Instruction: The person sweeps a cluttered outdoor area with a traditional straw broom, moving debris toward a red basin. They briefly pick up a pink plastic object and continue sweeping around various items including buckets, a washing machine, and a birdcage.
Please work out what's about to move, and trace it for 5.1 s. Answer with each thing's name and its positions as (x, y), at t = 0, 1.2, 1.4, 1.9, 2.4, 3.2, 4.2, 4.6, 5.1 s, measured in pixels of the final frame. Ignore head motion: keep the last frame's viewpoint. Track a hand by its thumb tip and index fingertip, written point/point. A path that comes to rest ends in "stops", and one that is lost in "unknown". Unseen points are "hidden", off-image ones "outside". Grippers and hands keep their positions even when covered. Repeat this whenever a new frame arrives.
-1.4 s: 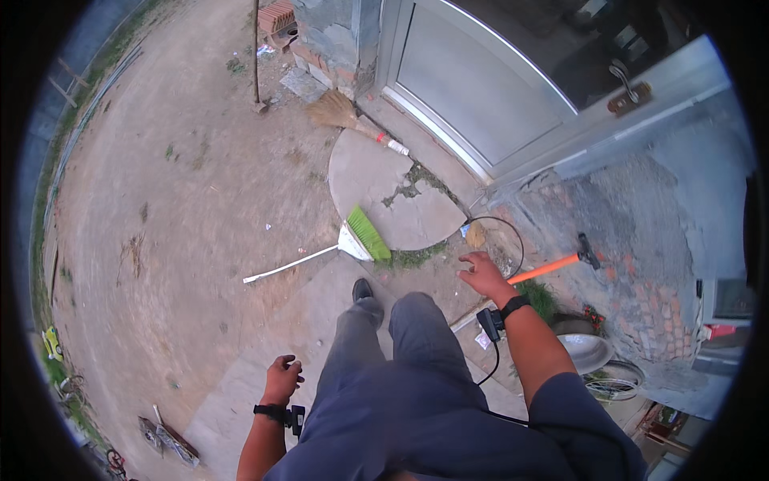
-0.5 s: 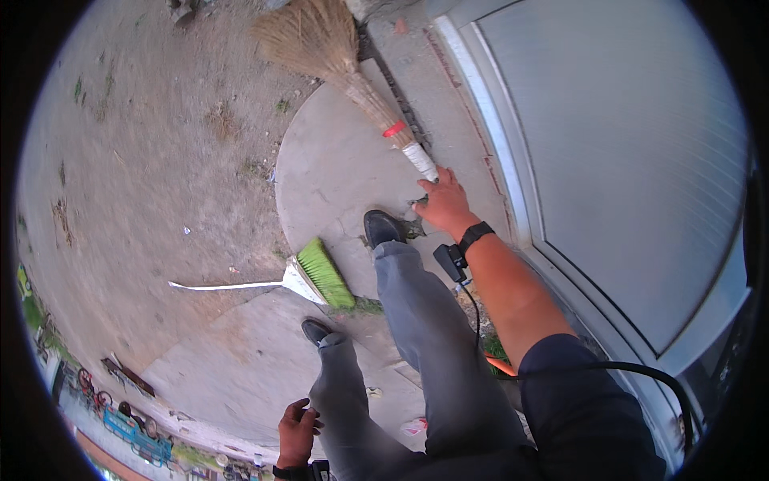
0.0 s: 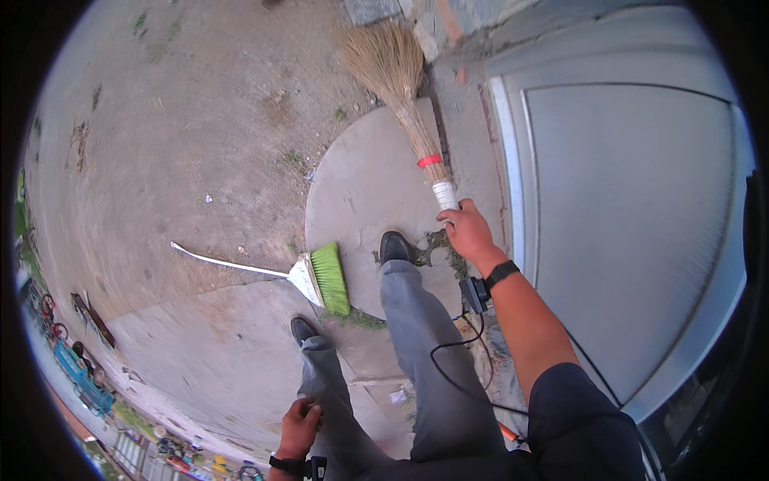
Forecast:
straw broom with red band: (408, 114) (262, 463) (300, 468) (315, 460) (294, 477) (313, 473) outside outside outside
left hand: (317, 408)/(315, 401) (293, 474)/(297, 470) (323, 477)/(330, 474) (306, 477)/(319, 474) outside outside outside outside outside
right hand: (445, 227)/(440, 217) (190, 454)/(185, 436) (137, 391)/(135, 372) (161, 431)/(161, 423) (188, 449)/(187, 442) (241, 478)/(241, 474) outside outside outside

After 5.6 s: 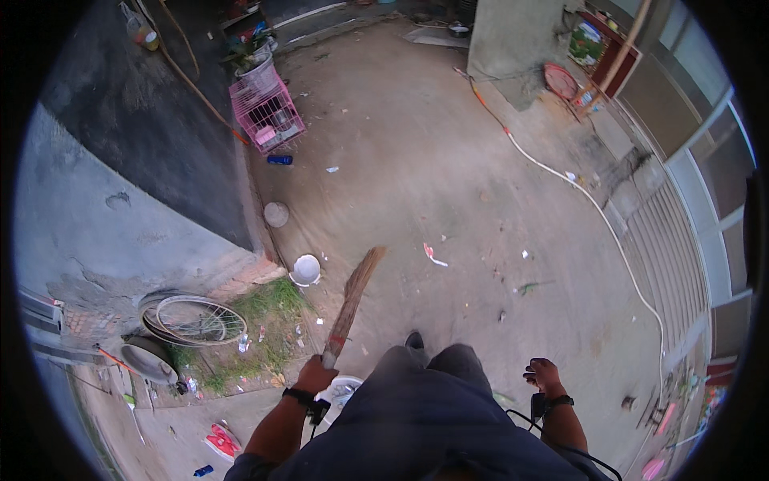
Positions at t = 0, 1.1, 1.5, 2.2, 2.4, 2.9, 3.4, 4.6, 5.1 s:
straw broom with red band: (348, 308) (331, 105) (321, 67) (299, 54) (298, 31) (310, 23) (320, 10) outside outside
left hand: (337, 371)/(325, 364) (329, 125)/(320, 132) (321, 79)/(313, 86) (290, 61)/(293, 65) (290, 38)/(291, 41) (305, 26)/(302, 28) (308, 13)/(308, 16) outside outside
right hand: (532, 363)/(529, 361) (468, 92)/(469, 98) (447, 63)/(449, 68) (397, 16)/(397, 19) (397, 16)/(399, 19) (396, 0)/(397, 4) outside outside outside

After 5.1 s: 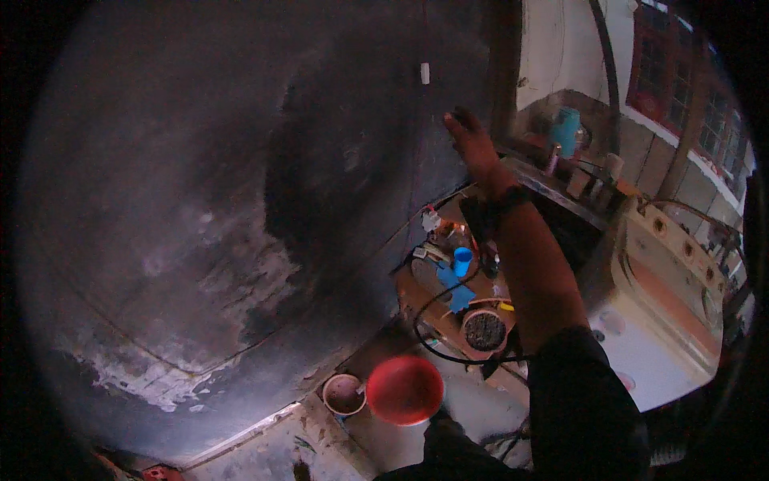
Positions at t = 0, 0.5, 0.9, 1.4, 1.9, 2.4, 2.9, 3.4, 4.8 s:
straw broom with red band: (302, 471) (320, 431) (340, 425) (319, 439) (344, 452) (411, 461) (454, 455) (425, 433) (446, 439)
white inline cord switch: (424, 73) (424, 73) (387, 79) (370, 80) (435, 73) stops
olive canvas bag: (506, 466) (506, 466) (506, 466) (506, 466) (506, 466) (506, 466) (506, 466) (506, 466) outside
left hand: (340, 438)/(335, 436) (362, 401)/(355, 402) (371, 407)/(363, 406) (362, 433)/(354, 430) (354, 466)/(347, 460) outside (406, 475)/(405, 465) (378, 454)/(378, 442) (404, 456)/(403, 448)
right hand: (447, 118)/(455, 112) (416, 75)/(416, 79) (401, 85)/(392, 84) (367, 76)/(370, 77) (443, 315)/(450, 305) outside outside outside outside

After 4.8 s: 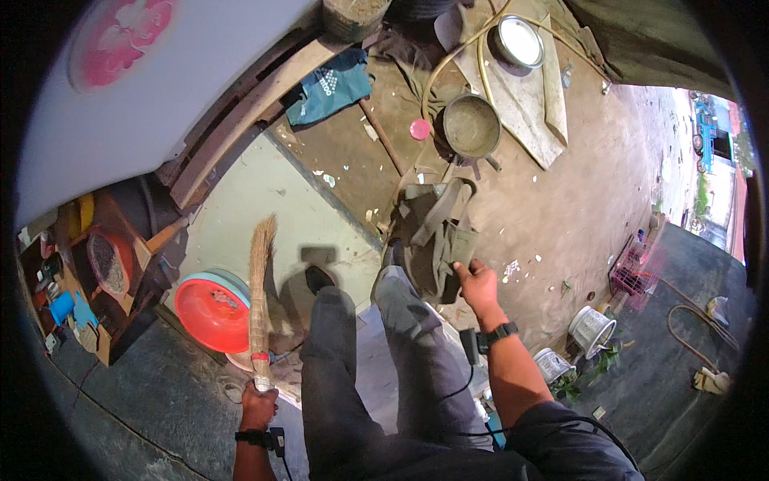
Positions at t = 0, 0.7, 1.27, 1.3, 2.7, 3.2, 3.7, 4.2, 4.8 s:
straw broom with red band: (258, 307) (234, 320) (221, 331) (221, 333) (492, 243) (474, 274) (482, 284) (495, 294) (524, 305)
olive canvas bag: (433, 240) (465, 309) hidden hidden hidden hidden hidden hidden hidden
teal tote bag: (328, 88) (328, 88) (328, 88) (328, 88) (328, 88) (328, 88) (317, 96) (323, 157) (466, 257)
left hand: (275, 391)/(265, 385) (273, 412)/(269, 407) (276, 410)/(273, 410) (275, 410)/(272, 410) (446, 331)/(422, 304) (304, 140)/(303, 124) (304, 130)/(298, 127) (321, 196)/(320, 192) (455, 304)/(463, 278)
right hand: (455, 264)/(462, 274) (610, 334)/(598, 326) unknown

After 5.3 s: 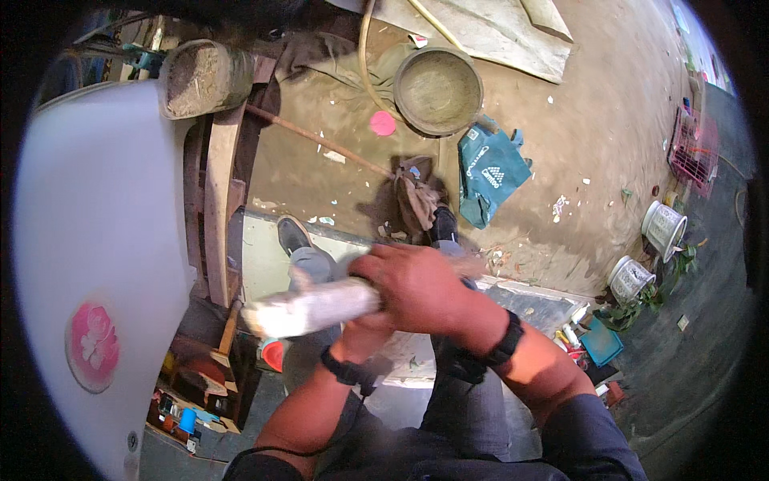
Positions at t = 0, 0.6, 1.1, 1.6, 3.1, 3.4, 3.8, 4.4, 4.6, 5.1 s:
straw broom with red band: (373, 292) (282, 272) (292, 290) (329, 409) (602, 365) (609, 369) (623, 343) (615, 358) (606, 375) (576, 400)
round pink plastic brush: (383, 123) (390, 124) (393, 142) (653, 276) (560, 453) (545, 448) (558, 435) (568, 423) (578, 425) hidden
left hand: (405, 303)/(397, 272) (277, 279)/(264, 265) (301, 296)/(285, 275) (335, 420)/(301, 396) (599, 372)/(620, 358) (601, 374)/(616, 362) (614, 350)/(623, 337) (608, 361)/(615, 354) (599, 379)/(605, 372) (570, 404)/(578, 397)
right hand: (369, 321)/(359, 272) (390, 131)/(403, 131) (402, 149)/(396, 145) (653, 286)/(655, 263) (554, 454)/(561, 448) (540, 448)/(541, 443) (552, 435)/(552, 432) (565, 427)/(566, 423) (569, 426)/(568, 423) (590, 421)/(595, 407)

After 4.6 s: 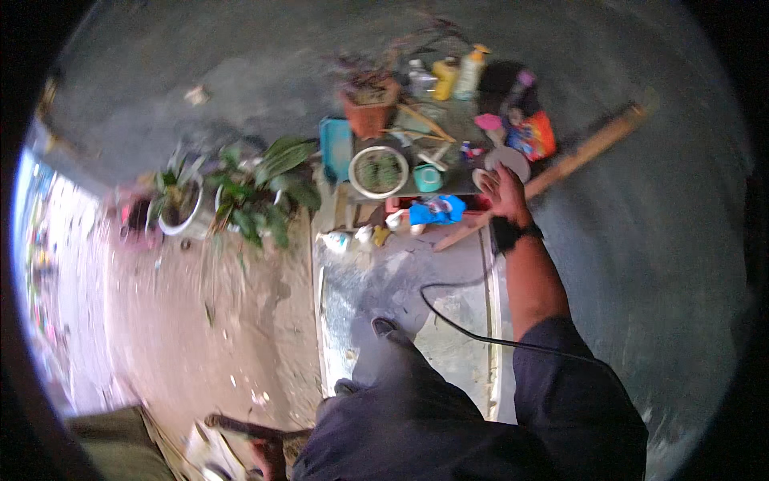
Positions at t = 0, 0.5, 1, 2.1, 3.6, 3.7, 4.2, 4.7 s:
straw broom with red band: (264, 433) (321, 434) (349, 476) (465, 455) (444, 447) (416, 447) (429, 456) (437, 473)
left hand: (276, 433)/(266, 429) (336, 429)/(321, 423) (360, 459)/(348, 458) (468, 442)/(473, 437) (443, 427)/(447, 429) (435, 425)/(436, 433) (438, 437)/(441, 440) (435, 457)/(437, 458)
right hand: (496, 164)/(492, 164) (334, 392)/(317, 375) (346, 468)/(342, 457) (389, 405)/(386, 392) (373, 404)/(370, 393) stops

